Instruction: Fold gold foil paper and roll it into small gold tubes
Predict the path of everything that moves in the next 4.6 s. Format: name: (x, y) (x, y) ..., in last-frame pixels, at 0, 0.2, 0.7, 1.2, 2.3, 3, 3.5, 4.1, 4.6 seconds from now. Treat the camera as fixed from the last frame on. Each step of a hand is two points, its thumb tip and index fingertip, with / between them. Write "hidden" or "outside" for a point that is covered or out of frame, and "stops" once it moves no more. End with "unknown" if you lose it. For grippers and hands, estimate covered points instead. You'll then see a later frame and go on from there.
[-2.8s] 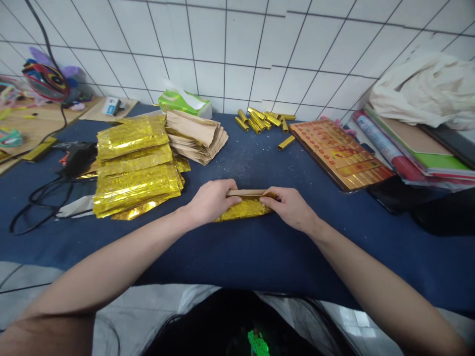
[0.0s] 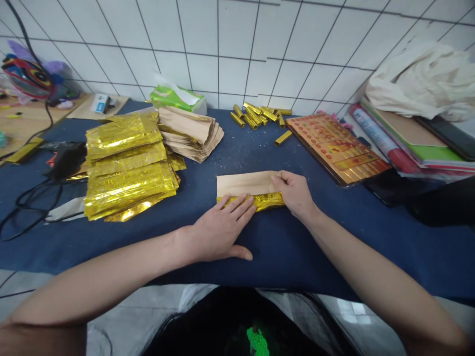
gold foil paper sheet with brown backing: (249, 191) (249, 192) (248, 194) (247, 195) (248, 197) (240, 190) (239, 194) (247, 200) (241, 199)
left hand: (253, 260)/(258, 209) (252, 260)/(258, 211) (254, 258)/(255, 205) (252, 254)/(248, 203) (238, 252)/(239, 202) (235, 230)/(227, 193) (239, 256)/(236, 205) (235, 206)/(241, 192) (231, 190)/(240, 189)
right hand: (270, 177)/(266, 182) (286, 170)/(283, 158) (267, 219)/(256, 212) (261, 226)/(248, 211) (249, 240)/(243, 217) (242, 238)/(236, 209) (249, 236)/(242, 205) (224, 272)/(220, 233) (255, 210)/(251, 212)

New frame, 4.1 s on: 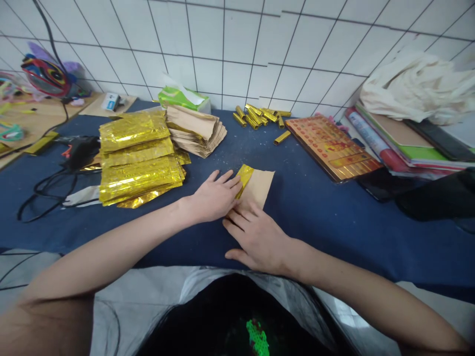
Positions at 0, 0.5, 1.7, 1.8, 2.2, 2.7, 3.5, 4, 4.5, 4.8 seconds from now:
gold foil paper sheet with brown backing: (248, 193) (242, 192) (239, 188) (239, 188) (241, 187) (240, 186) (241, 186) (241, 186) (238, 187) (234, 188)
left hand: (237, 198)/(243, 186) (234, 183)/(241, 183) (233, 194)/(239, 193) (233, 195)/(240, 193) (229, 195)/(241, 189) (227, 195)/(242, 188) (230, 195)/(241, 186) (229, 196)/(242, 186) (232, 195)/(242, 190) (224, 192)/(236, 177)
right hand: (226, 256)/(222, 222) (255, 202)/(251, 204) (247, 192)/(244, 191) (247, 192)/(245, 188) (259, 184)/(259, 179) (244, 222)/(241, 189) (241, 230)/(241, 196) (242, 230)/(240, 195) stops

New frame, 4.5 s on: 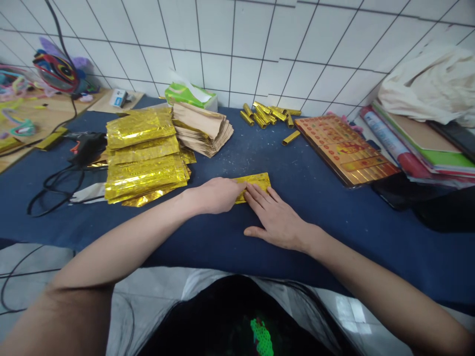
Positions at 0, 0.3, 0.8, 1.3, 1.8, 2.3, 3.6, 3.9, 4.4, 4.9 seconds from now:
left hand: (237, 196)/(247, 191) (229, 193)/(241, 178) (221, 193)/(225, 173) (245, 237)/(237, 193) (237, 240)/(235, 196) (245, 252)/(238, 199) (236, 249)/(245, 204) stops
right hand: (243, 234)/(244, 194) (243, 232)/(243, 196) (241, 232)/(241, 197) (241, 230)/(241, 195) (239, 231)/(241, 195) (246, 220)/(242, 188) (248, 186)/(239, 168) (254, 173)/(255, 156) (259, 169)/(261, 174) (259, 171)/(261, 174)

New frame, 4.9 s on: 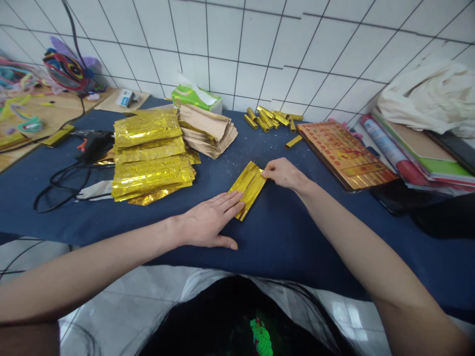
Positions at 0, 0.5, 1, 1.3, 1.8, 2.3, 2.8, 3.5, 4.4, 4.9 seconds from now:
gold foil paper sheet with brown backing: (248, 189) (248, 189) (247, 190) (245, 193) (245, 190) (246, 196) (244, 200) (244, 191) (243, 199) (244, 196)
right hand: (262, 173)/(264, 177) (263, 173)/(266, 174) (234, 208)/(232, 181) (240, 185)/(237, 165) (240, 185)/(238, 166) (241, 188)/(234, 168) (238, 197)/(225, 175) (247, 241)/(233, 199) (239, 191)/(232, 173) (245, 181)/(241, 163)

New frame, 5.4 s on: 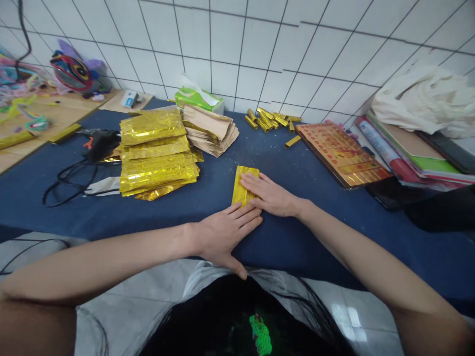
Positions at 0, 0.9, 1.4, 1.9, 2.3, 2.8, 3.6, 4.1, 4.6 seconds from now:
left hand: (248, 279)/(264, 221) (244, 227)/(254, 208) (236, 219)/(254, 207) (241, 213)/(250, 200) (240, 207)/(238, 209) (240, 206)/(240, 210) (236, 201)/(244, 195) (237, 203)/(253, 197) (236, 204)/(256, 199)
right hand: (246, 204)/(237, 185) (266, 216)/(252, 208) (259, 228)/(249, 211) (259, 210)/(255, 213) (256, 203)/(258, 208) (256, 200)/(260, 208) (258, 201)/(263, 209) (256, 199)/(263, 209) (257, 197)/(261, 208)

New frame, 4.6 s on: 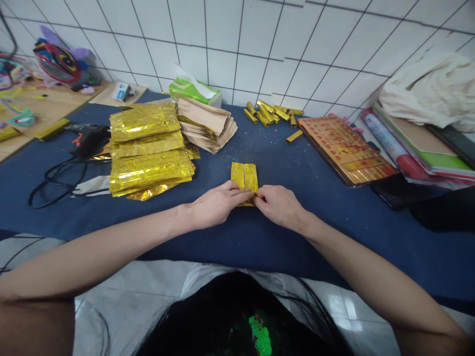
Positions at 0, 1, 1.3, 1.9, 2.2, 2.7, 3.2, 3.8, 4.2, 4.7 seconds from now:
gold foil paper sheet with brown backing: (244, 184) (244, 184) (244, 183) (244, 183) (244, 183) (244, 183) (244, 183) (266, 187) stops
left hand: (234, 202)/(255, 198) (232, 205)/(253, 202) (233, 205)/(253, 201) (241, 201)/(256, 192) (242, 201)/(255, 192) (245, 253)/(248, 209) (247, 250)/(245, 209) (241, 224)/(249, 190) stops
right hand: (256, 196)/(260, 206) (262, 195)/(266, 201) (255, 219)/(251, 206) (246, 227)/(246, 201) (244, 226)/(247, 201) (244, 225)/(246, 201) (247, 230)/(248, 203) (247, 243)/(250, 210) stops

